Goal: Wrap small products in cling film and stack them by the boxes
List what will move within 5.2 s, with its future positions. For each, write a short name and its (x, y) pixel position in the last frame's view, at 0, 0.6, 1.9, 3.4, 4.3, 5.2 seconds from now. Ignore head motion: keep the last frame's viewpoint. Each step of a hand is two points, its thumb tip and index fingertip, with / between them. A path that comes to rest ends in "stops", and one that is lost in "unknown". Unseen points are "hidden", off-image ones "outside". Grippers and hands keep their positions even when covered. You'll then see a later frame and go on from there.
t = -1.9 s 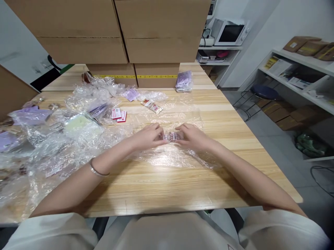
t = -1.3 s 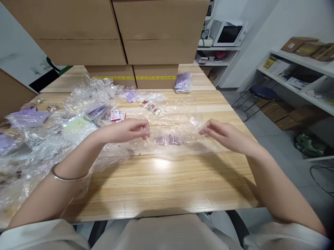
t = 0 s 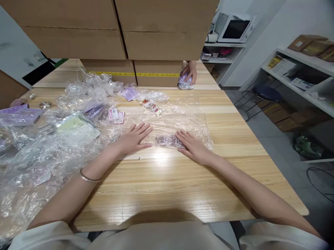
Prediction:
small printed purple-white packet: (169, 141) (170, 140) (176, 136) (176, 136) (179, 135) (183, 135)
clear cling film sheet: (170, 127) (169, 127) (171, 128) (172, 135) (173, 135) (197, 131)
left hand: (151, 146)/(153, 129) (152, 143)/(159, 138) (139, 135)/(145, 134) (139, 126)/(137, 121) (142, 130)/(144, 121) (183, 147)/(180, 132)
right hand: (179, 150)/(174, 134) (193, 144)/(182, 137) (206, 140)/(196, 134) (210, 131)/(213, 123) (205, 132)/(204, 120) (180, 150)/(174, 141)

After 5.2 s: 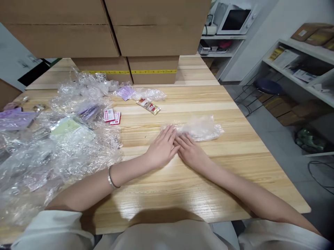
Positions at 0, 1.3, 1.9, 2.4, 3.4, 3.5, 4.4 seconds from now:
small printed purple-white packet: (180, 134) (177, 132) (178, 134) (177, 133) (179, 86) stops
clear cling film sheet: (194, 130) (178, 130) (176, 132) (177, 133) (178, 84) stops
clear cling film sheet: (149, 94) (149, 94) (149, 94) (149, 94) (149, 94) (149, 94) (169, 109)
left hand: (180, 147)/(177, 131) (181, 145)/(181, 137) (176, 141)/(179, 125) (175, 138)/(176, 135) (157, 125)/(159, 122) (158, 125)/(159, 120) (155, 109)/(163, 114)
right hand: (177, 150)/(171, 141) (188, 136)/(178, 130) (177, 132)/(176, 132) (177, 140)/(173, 129) (184, 84)/(191, 81) (181, 86)/(190, 79) (183, 111)/(180, 111)

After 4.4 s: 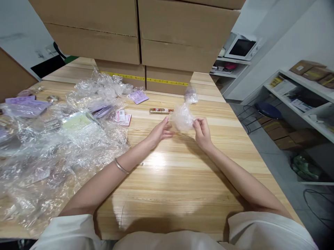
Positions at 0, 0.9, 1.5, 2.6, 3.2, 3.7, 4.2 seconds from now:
clear cling film sheet: (182, 119) (191, 145) (192, 147) (198, 157) (177, 153) stops
left hand: (169, 117)/(173, 122) (148, 121)/(150, 121) (191, 151)/(181, 137) (194, 170)/(200, 153) (167, 164)/(169, 144) (167, 168)/(168, 145) (168, 168)/(168, 145)
right hand: (195, 122)/(192, 122) (220, 139)/(214, 138) (196, 124)/(194, 119) (184, 136)/(176, 135) (153, 107)/(158, 107) (140, 100)/(150, 100) (143, 103)/(146, 104)

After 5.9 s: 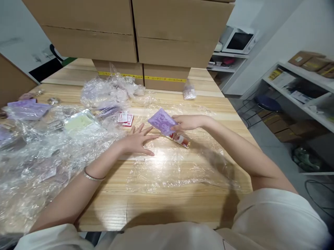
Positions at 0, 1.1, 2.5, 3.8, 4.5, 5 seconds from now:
clear cling film sheet: (180, 151) (180, 151) (179, 127) stops
flat purple sachet: (163, 122) (174, 141) (172, 136) (171, 131) (171, 131) (175, 127)
red and gold stick sachet: (179, 139) (188, 144) hidden (176, 138) (176, 138) (181, 126)
left hand: (155, 157)/(159, 136) (169, 193)/(173, 166) (162, 146)/(164, 129) (142, 126)/(139, 130) (144, 135)/(148, 131) (143, 123)/(140, 125)
right hand: (171, 131)/(169, 133) (211, 165)/(195, 156) (181, 151)/(178, 133) (209, 134)/(210, 137) (211, 141)/(202, 137) (212, 130)/(211, 133)

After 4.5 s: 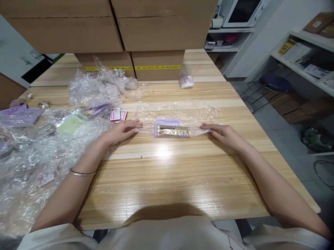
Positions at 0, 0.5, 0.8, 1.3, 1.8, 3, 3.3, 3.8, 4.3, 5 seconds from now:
clear cling film sheet: (172, 122) (172, 121) (172, 121) (173, 130) (173, 131) (176, 133) (187, 133) (183, 129) (186, 130) (175, 139)
flat purple sachet: (168, 125) (170, 121) (171, 121) (170, 130) (169, 131) (167, 131) (168, 130) (165, 131) (167, 132) (171, 138)
red and gold stick sachet: (173, 131) (178, 119) (180, 119) (185, 128) hidden (170, 139) (177, 141) (178, 139) (182, 139) hidden
left hand: (139, 132)/(143, 127) (135, 119)/(133, 122) (135, 118)/(133, 119) (146, 138)/(150, 127) (139, 128)/(141, 133) (158, 143)/(144, 142) (171, 143)/(175, 132) (172, 141)/(176, 131) (168, 143)/(180, 135) (175, 148)/(182, 140)
right hand: (210, 132)/(201, 128) (211, 119)/(211, 123) (212, 119)/(212, 123) (207, 138)/(201, 124) (210, 133)/(204, 135) (177, 158)/(167, 146) (179, 151)/(169, 148) (184, 142)/(184, 140) (196, 129)/(190, 127) (179, 152)/(174, 133)

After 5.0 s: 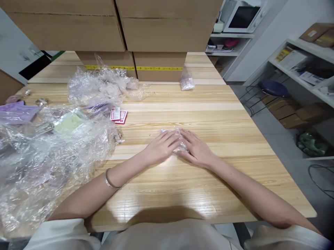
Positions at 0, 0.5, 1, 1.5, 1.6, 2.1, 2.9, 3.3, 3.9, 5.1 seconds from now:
clear cling film sheet: (176, 140) (195, 98) (195, 73) (188, 75) stops
flat purple sachet: (172, 139) (195, 97) (196, 72) (187, 74) stops
clear cling film sheet: hidden (134, 90) (134, 90) (134, 90) (134, 90) (134, 90) (148, 135) (159, 153) (167, 157) (177, 145)
left hand: (175, 149)/(183, 142) (163, 128)/(159, 115) (159, 126)/(159, 118) (161, 129)/(164, 126) (157, 127)/(159, 124) (154, 127)/(153, 120) (143, 111)/(143, 113) (151, 120)/(149, 118) (171, 157)/(175, 155) (153, 120)/(155, 124)
right hand: (179, 153)/(175, 134) (197, 107)/(196, 101) (195, 70)/(195, 69) (190, 77)/(196, 74) (188, 80)/(197, 73) (140, 104)/(138, 103) (171, 172)/(163, 181) (180, 158)/(182, 167) (173, 120)/(166, 131) (194, 113)/(190, 108)

